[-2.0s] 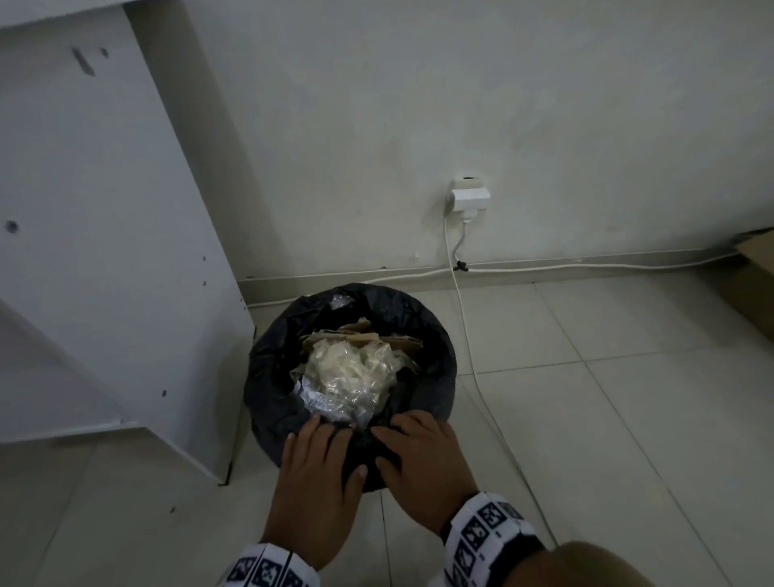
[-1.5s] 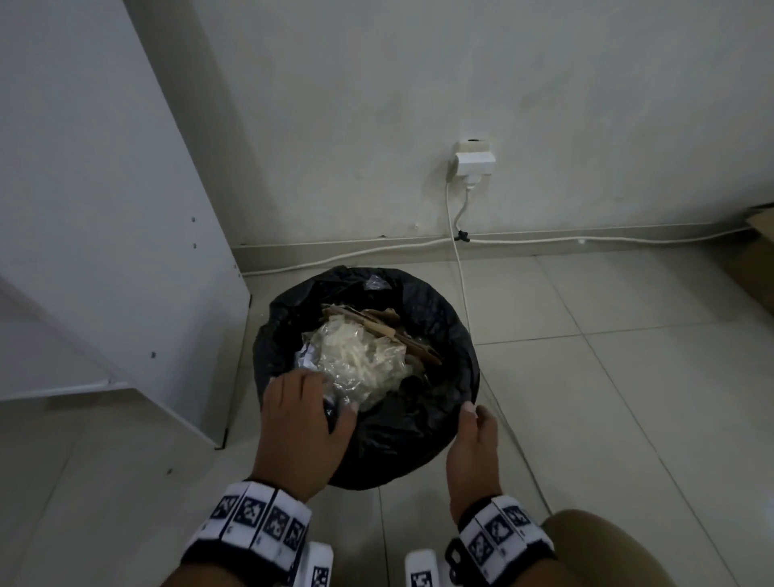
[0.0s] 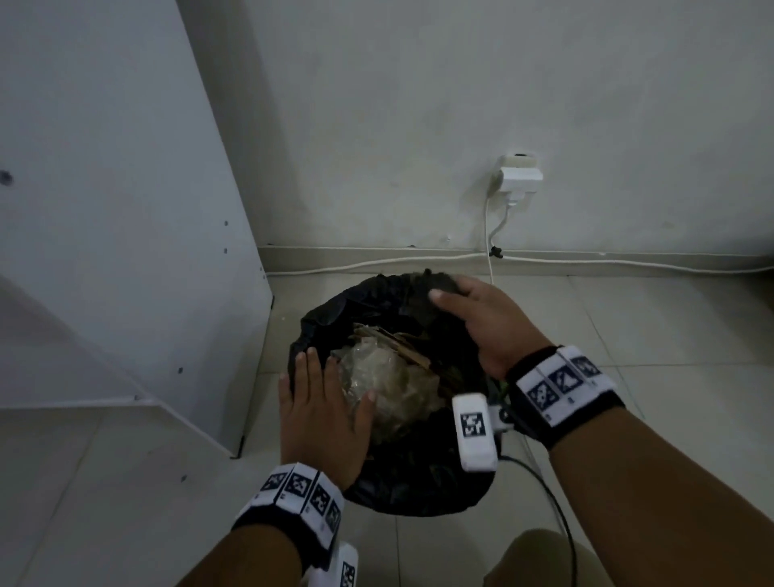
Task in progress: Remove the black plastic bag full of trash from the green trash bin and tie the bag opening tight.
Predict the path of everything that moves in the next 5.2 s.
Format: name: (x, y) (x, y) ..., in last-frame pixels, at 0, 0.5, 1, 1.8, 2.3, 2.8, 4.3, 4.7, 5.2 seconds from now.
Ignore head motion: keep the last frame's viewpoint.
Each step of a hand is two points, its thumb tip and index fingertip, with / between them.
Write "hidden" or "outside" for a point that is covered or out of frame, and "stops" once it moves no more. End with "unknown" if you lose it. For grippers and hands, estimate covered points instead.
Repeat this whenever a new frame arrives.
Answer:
black plastic trash bag: (397, 393) (394, 398) (392, 430) (410, 439) (412, 444) (421, 431) (405, 450) (406, 422) (407, 388)
left hand: (369, 389)/(330, 360) (365, 388)/(333, 353) (366, 384)/(389, 358) (355, 350)/(345, 358) (383, 338)/(379, 330) (371, 321)/(379, 322) (335, 358)/(336, 368) (321, 331)/(324, 336) (263, 253)/(263, 255)
right hand: (433, 300)/(422, 293) (412, 307)/(417, 289) (404, 401)/(391, 401) (446, 342)/(442, 346) (409, 345)/(397, 328) (410, 346)/(413, 275) (365, 291)/(371, 309) (350, 287)/(369, 268) (375, 376)/(375, 395)

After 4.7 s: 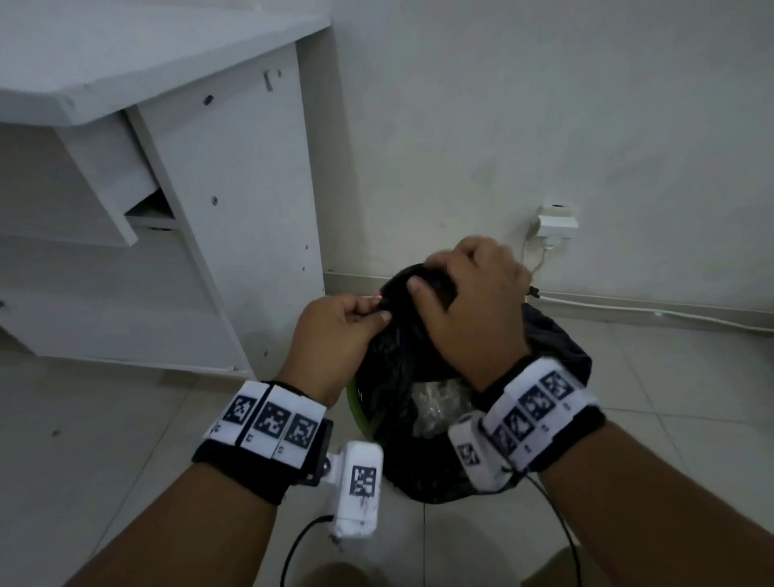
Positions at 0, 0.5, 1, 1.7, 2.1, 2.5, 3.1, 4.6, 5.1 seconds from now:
black plastic trash bag: (447, 387) (450, 364) (463, 365) (470, 363) (463, 352) (476, 366) (473, 385) (484, 395) (491, 398)
left hand: (390, 314)/(391, 319) (359, 255)/(357, 258) (422, 304)/(431, 287) (472, 283)/(471, 261) (388, 243)/(371, 271) (454, 255)/(425, 285) (497, 311)/(478, 326) (510, 344)/(515, 336) (558, 355)/(532, 298)
right hand: (415, 282)/(428, 273) (425, 352)/(424, 369) (441, 341)/(434, 312) (500, 264)/(474, 268) (518, 283)/(519, 296) (513, 292)/(515, 288) (514, 319)/(505, 306) (533, 343)/(528, 328) (564, 317)/(557, 314)

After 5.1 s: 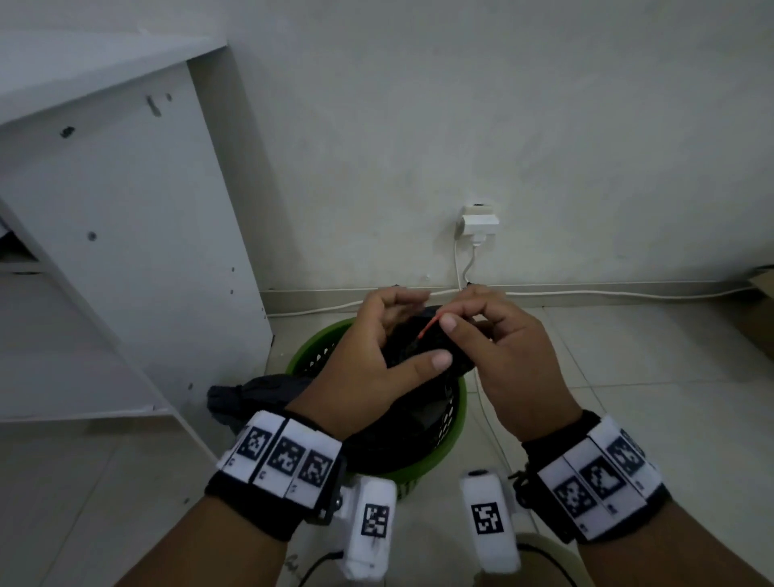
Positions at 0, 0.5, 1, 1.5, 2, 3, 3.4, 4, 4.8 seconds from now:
black plastic trash bag: (387, 405) (394, 410) (369, 405) (374, 410) (363, 399) (372, 409) (374, 411) (346, 415) (332, 413)
left hand: (442, 355)/(423, 302) (435, 340)/(435, 366) (380, 375)/(379, 395) (365, 397)/(366, 401) (386, 393)/(387, 404) (335, 359)/(317, 333) (321, 369)/(332, 367) (307, 350)/(310, 337) (304, 323)/(303, 311)
right hand: (446, 318)/(440, 315) (492, 293)/(476, 297) (479, 327)/(480, 342) (468, 387)/(478, 390) (401, 393)/(398, 359) (433, 390)/(433, 394) (426, 380)/(432, 386) (349, 390)/(341, 383) (306, 367)/(306, 342)

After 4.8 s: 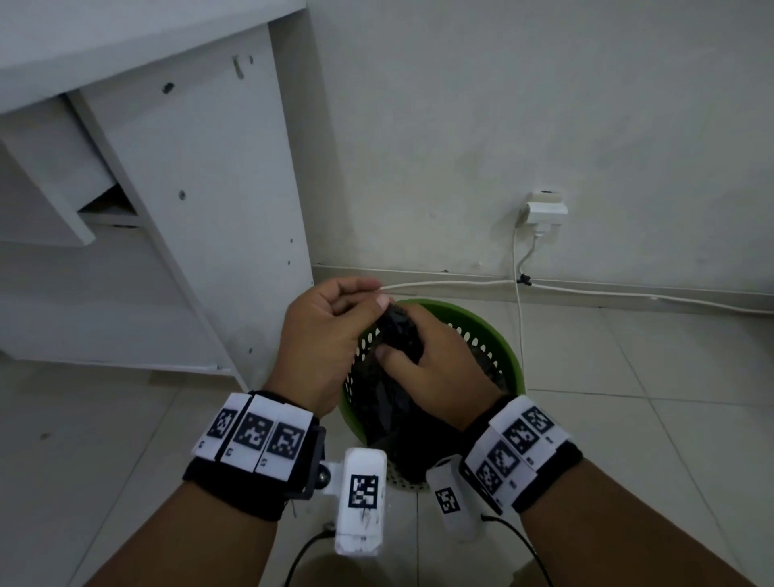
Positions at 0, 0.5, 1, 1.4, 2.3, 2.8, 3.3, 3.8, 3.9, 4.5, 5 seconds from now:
black plastic trash bag: (402, 393) (409, 403) (416, 406) (423, 404) (426, 401) (425, 402) (428, 403) (430, 406) (430, 407) (432, 395) (434, 386)
left hand: (381, 299)/(380, 286) (363, 309)/(359, 299) (356, 297)/(365, 286) (405, 331)/(412, 315) (398, 367)/(382, 371) (375, 370)/(352, 387) (408, 363)/(405, 352) (417, 372)/(405, 383) (416, 370)/(403, 381) (396, 339)/(387, 364) (426, 311)/(434, 327)
right hand: (378, 344)/(377, 319) (403, 339)/(390, 332) (391, 340)/(390, 345) (414, 366)/(421, 377) (425, 351)/(424, 367) (439, 381)/(442, 382) (428, 369)/(430, 369) (430, 379)/(433, 373) (430, 377)/(432, 371) (470, 380)/(468, 381) (436, 390)/(448, 408)

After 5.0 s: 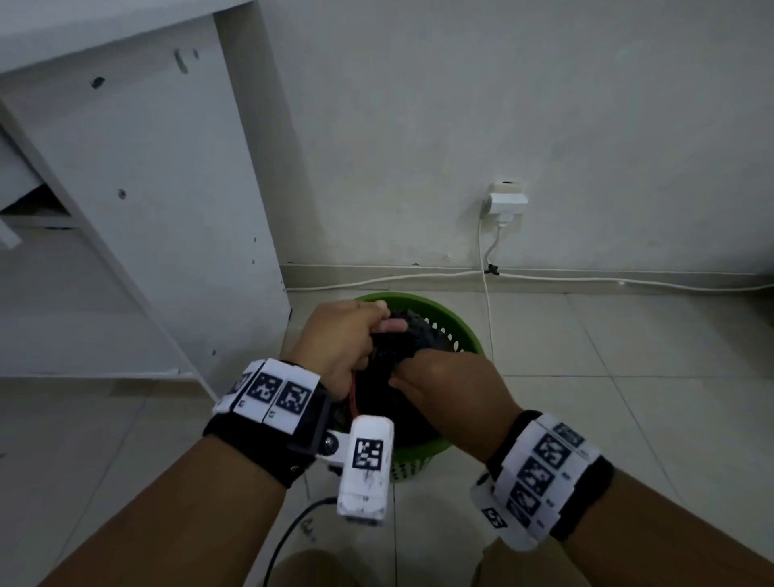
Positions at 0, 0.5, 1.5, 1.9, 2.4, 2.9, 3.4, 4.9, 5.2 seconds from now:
black plastic trash bag: (393, 375) (405, 389) (403, 386) (398, 388) (401, 379) (396, 371) (387, 381) (383, 387) (389, 382)
left hand: (383, 302)/(391, 317) (414, 326)/(418, 368) (407, 322)/(416, 333) (402, 322)/(410, 327) (400, 311)/(389, 329) (386, 312)/(371, 324) (345, 374)/(331, 386) (372, 343)/(383, 350) (391, 356)/(392, 357)
right hand: (395, 378)/(409, 396) (421, 326)/(430, 343) (421, 312)/(428, 299) (405, 334)/(407, 325) (446, 303)/(440, 333) (476, 259)/(482, 288) (450, 330)/(466, 349) (382, 356)/(386, 353) (394, 331)/(387, 345)

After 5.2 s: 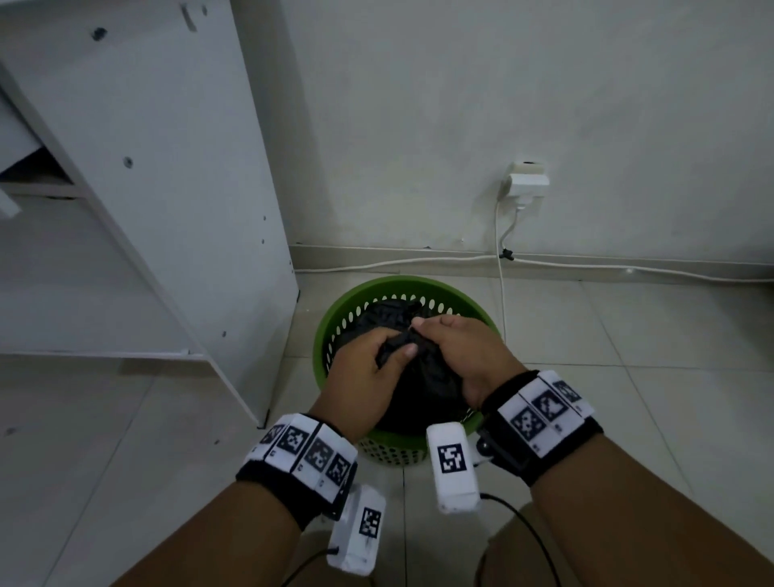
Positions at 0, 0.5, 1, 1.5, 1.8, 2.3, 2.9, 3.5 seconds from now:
black plastic trash bag: (409, 369) (405, 369) (407, 370) (405, 369) (402, 367) (398, 369) (384, 377) (385, 387)
left hand: (412, 343)/(412, 343) (406, 324)/(406, 338) (407, 347)/(400, 364) (405, 344)/(394, 326) (410, 346)/(418, 346) (394, 333)/(391, 360) (361, 363)/(334, 346) (391, 464)/(308, 360)
right hand: (415, 317)/(407, 331) (414, 351)/(414, 335) (421, 319)/(416, 324) (414, 349)/(415, 334) (410, 337)/(407, 345) (392, 404)/(403, 312) (386, 368)/(393, 367) (389, 358)/(399, 376)

